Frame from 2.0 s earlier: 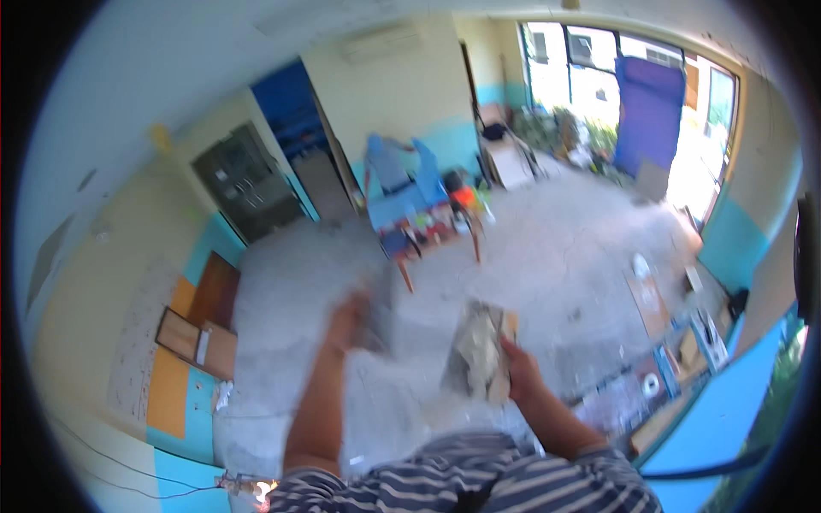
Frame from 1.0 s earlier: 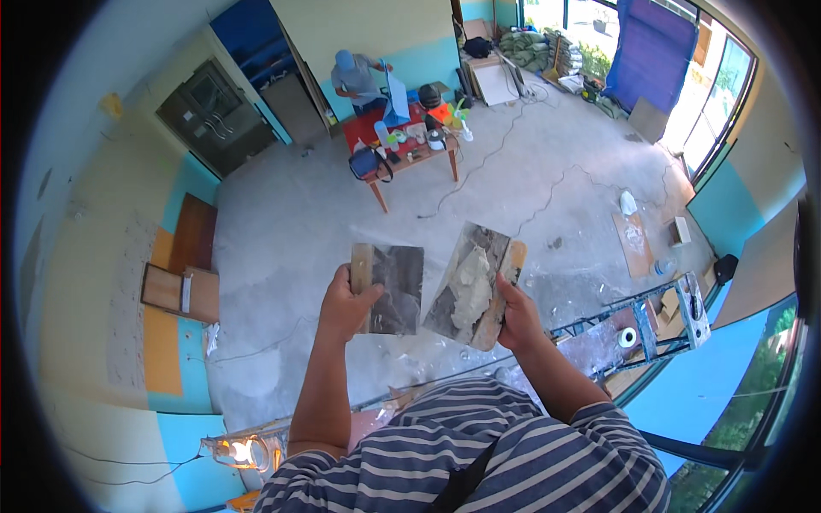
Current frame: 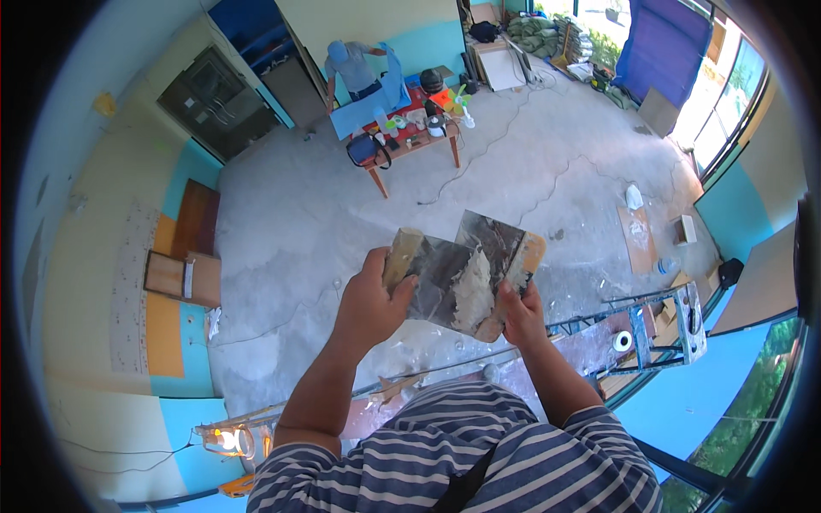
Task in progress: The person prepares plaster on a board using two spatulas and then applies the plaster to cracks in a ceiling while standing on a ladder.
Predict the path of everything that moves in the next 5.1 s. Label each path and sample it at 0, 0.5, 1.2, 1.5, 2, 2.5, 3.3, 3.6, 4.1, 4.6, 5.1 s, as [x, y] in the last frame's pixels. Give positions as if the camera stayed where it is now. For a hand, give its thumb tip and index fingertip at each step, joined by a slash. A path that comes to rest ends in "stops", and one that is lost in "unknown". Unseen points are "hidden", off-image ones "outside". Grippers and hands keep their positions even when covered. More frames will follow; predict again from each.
small steel scraper with wooden grip: [426, 276] [335, 156] hidden hidden hidden hidden hidden hidden hidden [185, 220] [395, 300]
wide scraper loaded with plaster: [491, 276] [483, 262] [528, 250] [548, 260] [543, 266] [510, 268] [559, 294] [543, 277] [504, 284] [458, 314] [449, 328]
left hand: [412, 279]/[391, 254] [322, 168]/[289, 174] unknown
right hand: [504, 283]/[498, 264] [512, 259]/[492, 249] [541, 281]/[533, 265] [552, 297]/[549, 280] [544, 302]/[540, 282] [524, 308]/[525, 277] [553, 336]/[565, 302] [545, 322]/[548, 293] [523, 313]/[515, 294] [488, 304]/[463, 294] [476, 311]/[447, 307]

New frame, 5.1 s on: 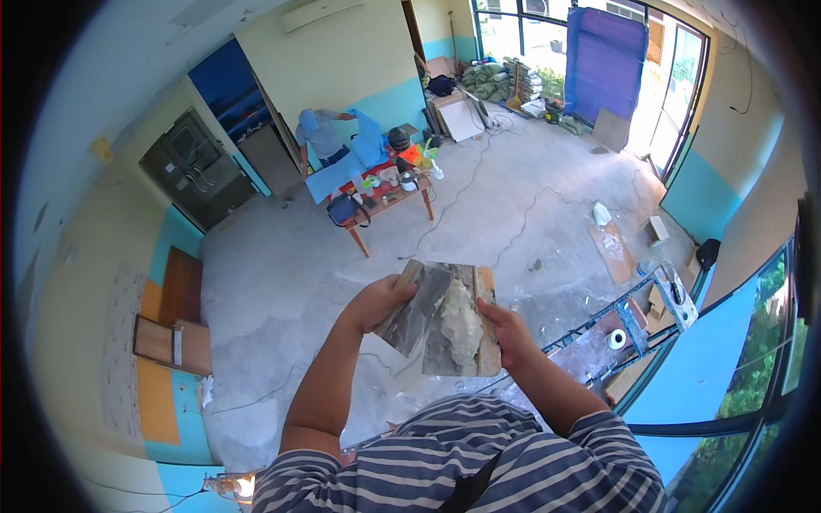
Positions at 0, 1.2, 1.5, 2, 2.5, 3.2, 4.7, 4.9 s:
small steel scraper with wooden grip: [413, 308] [435, 325] [461, 306] [469, 298] [467, 214] hidden hidden hidden
wide scraper loaded with plaster: [462, 319] [547, 293] [520, 302] [513, 300] [533, 260] [568, 245] [554, 248] [554, 251]
left hand: [414, 286]/[416, 286] [429, 323]/[420, 318] [454, 305]/[441, 293] [459, 297]/[445, 282] [463, 227]/[443, 216] unknown
right hand: [481, 299]/[457, 304] [565, 288]/[552, 284] [536, 296]/[527, 292] [522, 299]/[515, 293] [547, 261]/[537, 251] [583, 263]/[574, 257] [574, 270]/[568, 263] [570, 272]/[564, 262]

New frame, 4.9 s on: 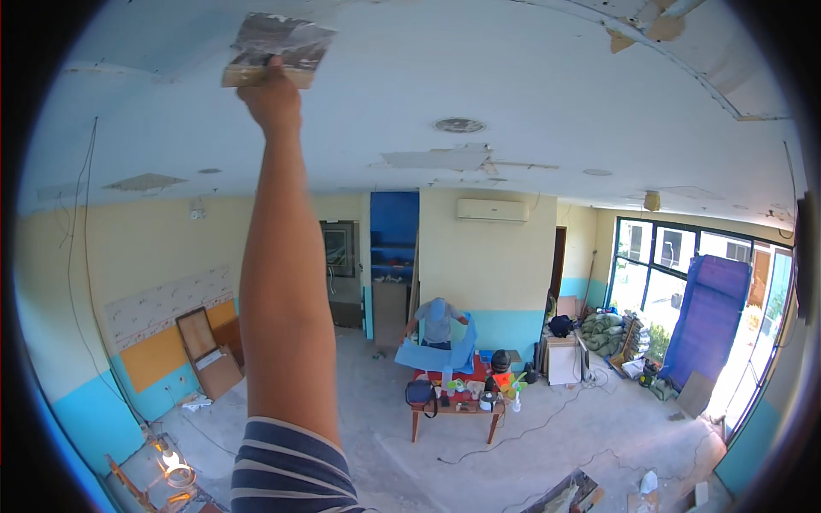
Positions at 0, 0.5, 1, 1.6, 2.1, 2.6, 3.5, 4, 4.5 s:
small steel scraper with wooden grip: [278, 50] [376, 21] [475, 296] [448, 490] [461, 473] [460, 473] [473, 420] [361, 87] [381, 21]
wide scraper loaded with plaster: [567, 495] [574, 505] [549, 500] [492, 501] [516, 489] [525, 487] [512, 488] [531, 485] [575, 485]
left hand: [279, 58]/[257, 76] [373, 27]/[380, 33] [458, 277]/[463, 282] [453, 473]/[446, 477] [452, 484]/[443, 471] [455, 470]/[447, 459] [468, 429]/[460, 414] [352, 97]/[346, 90] [375, 20]/[378, 26]
right hand: outside/[571, 507] outside [566, 500]/[552, 493] [512, 494]/[494, 492] [535, 485]/[521, 480] [542, 486]/[538, 481] [529, 490]/[526, 485] [544, 496]/[541, 489] [574, 512]/[579, 499]

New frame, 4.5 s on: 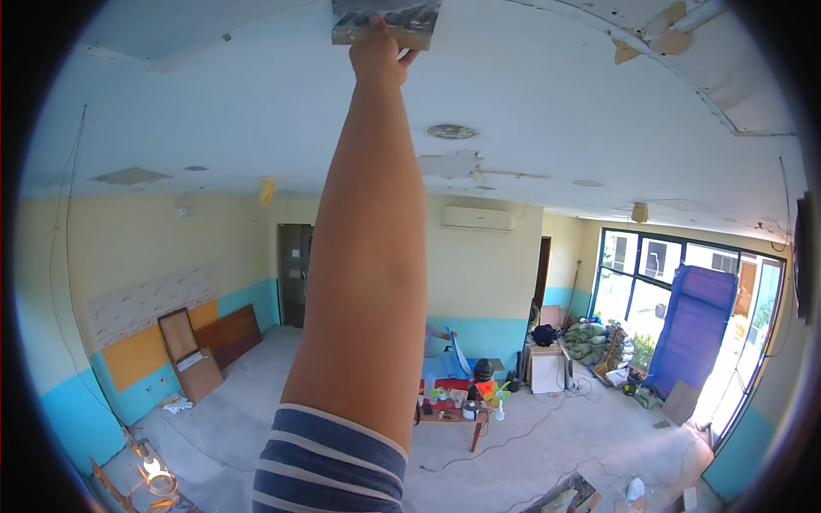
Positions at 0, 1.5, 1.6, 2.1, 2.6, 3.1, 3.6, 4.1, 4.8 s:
small steel scraper with wooden grip: [385, 22] [516, 253] [508, 376] [477, 506] [529, 480] [559, 503] [533, 505] [549, 507] [568, 489]
wide scraper loaded with plaster: [563, 496] [538, 505] [531, 501] outside [571, 512] [585, 505] [596, 490] [599, 478] [609, 459]
left hand: [379, 20]/[381, 26] [509, 259]/[492, 245] [504, 356]/[495, 353] [492, 491]/[483, 495] [524, 490]/[519, 482] outside/[553, 503] outside/[530, 503] outside/[553, 510] [550, 508]/[571, 494]
right hand: outside/[567, 509] [556, 500]/[543, 494] [551, 496]/[534, 491] [541, 511]/[523, 510] [587, 507]/[574, 504] [599, 500]/[586, 498] [613, 489]/[604, 486] [599, 489]/[606, 480] [607, 481]/[598, 468]

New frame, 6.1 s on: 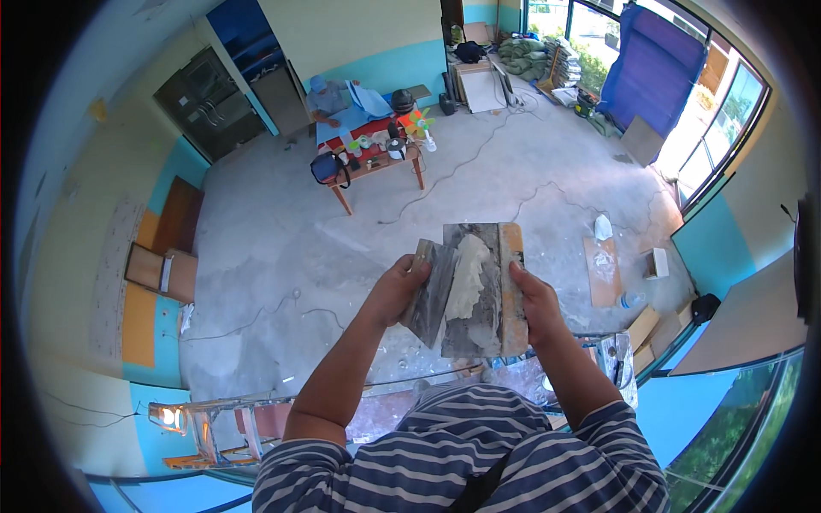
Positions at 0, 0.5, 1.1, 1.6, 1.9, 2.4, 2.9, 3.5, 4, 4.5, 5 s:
small steel scraper with wooden grip: [430, 292] [417, 284] [400, 281] [423, 267] [310, 148] hidden hidden hidden hidden hidden hidden
wide scraper loaded with plaster: [484, 290] [488, 283] [494, 280] [489, 278] [496, 276] [542, 261] [576, 291] [552, 269] [535, 269] [550, 284] [552, 283]
left hand: [426, 261]/[432, 261] [414, 262]/[436, 273] [393, 283]/[381, 265] [408, 274]/[385, 243] [301, 169]/[266, 151] unknown
right hand: [515, 264]/[488, 268] [521, 265]/[500, 264] [522, 275]/[509, 265] [511, 282]/[501, 267] [527, 278]/[512, 261] [564, 285]/[556, 266] [604, 303]/[589, 285] [579, 295]/[568, 279] [572, 292]/[555, 279] [571, 319]/[564, 301] [581, 313]/[569, 295]

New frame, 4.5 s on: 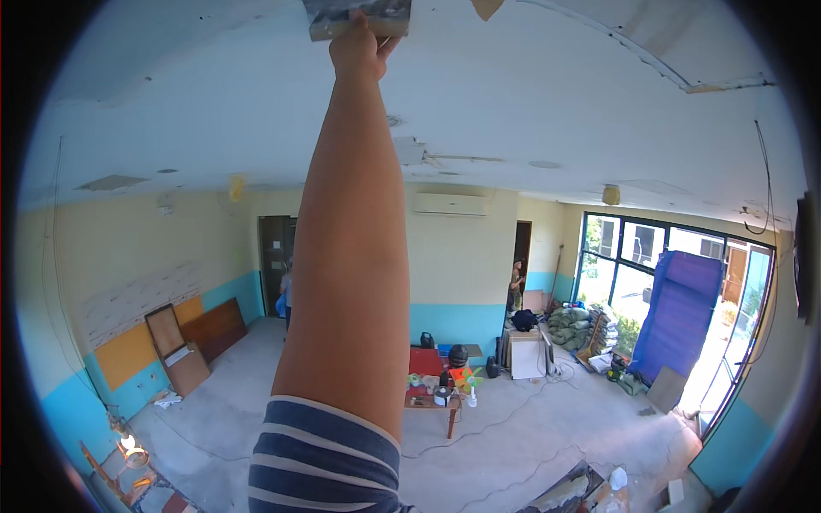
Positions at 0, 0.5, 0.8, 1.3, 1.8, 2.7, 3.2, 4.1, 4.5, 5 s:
small steel scraper with wooden grip: [358, 18] [393, 6] [259, 22] [433, 395] [393, 483] [393, 380] [307, 43] [298, 19] [225, 33] [296, 27]
wide scraper loaded with plaster: [564, 491] [566, 488] [544, 486] [492, 482] [456, 484] [499, 465] [558, 471] [569, 479] [569, 485] [574, 494]
left hand: [358, 17]/[361, 20] [386, 16]/[346, 12] [269, 29]/[231, 49] [421, 375]/[411, 373] [397, 470]/[381, 467] [387, 382]/[361, 367] [296, 47]/[307, 48] [312, 16]/[271, 25] [231, 33]/[202, 58] [286, 24]/[298, 24]
right hand: [578, 512]/[573, 504] [587, 504]/[578, 496] [560, 501]/[558, 490] [520, 471]/[498, 468] [485, 471]/[463, 472] [528, 465]/[515, 456] [580, 485]/[570, 479] [579, 502]/[579, 490] [577, 508]/[575, 497] outside/[578, 509]

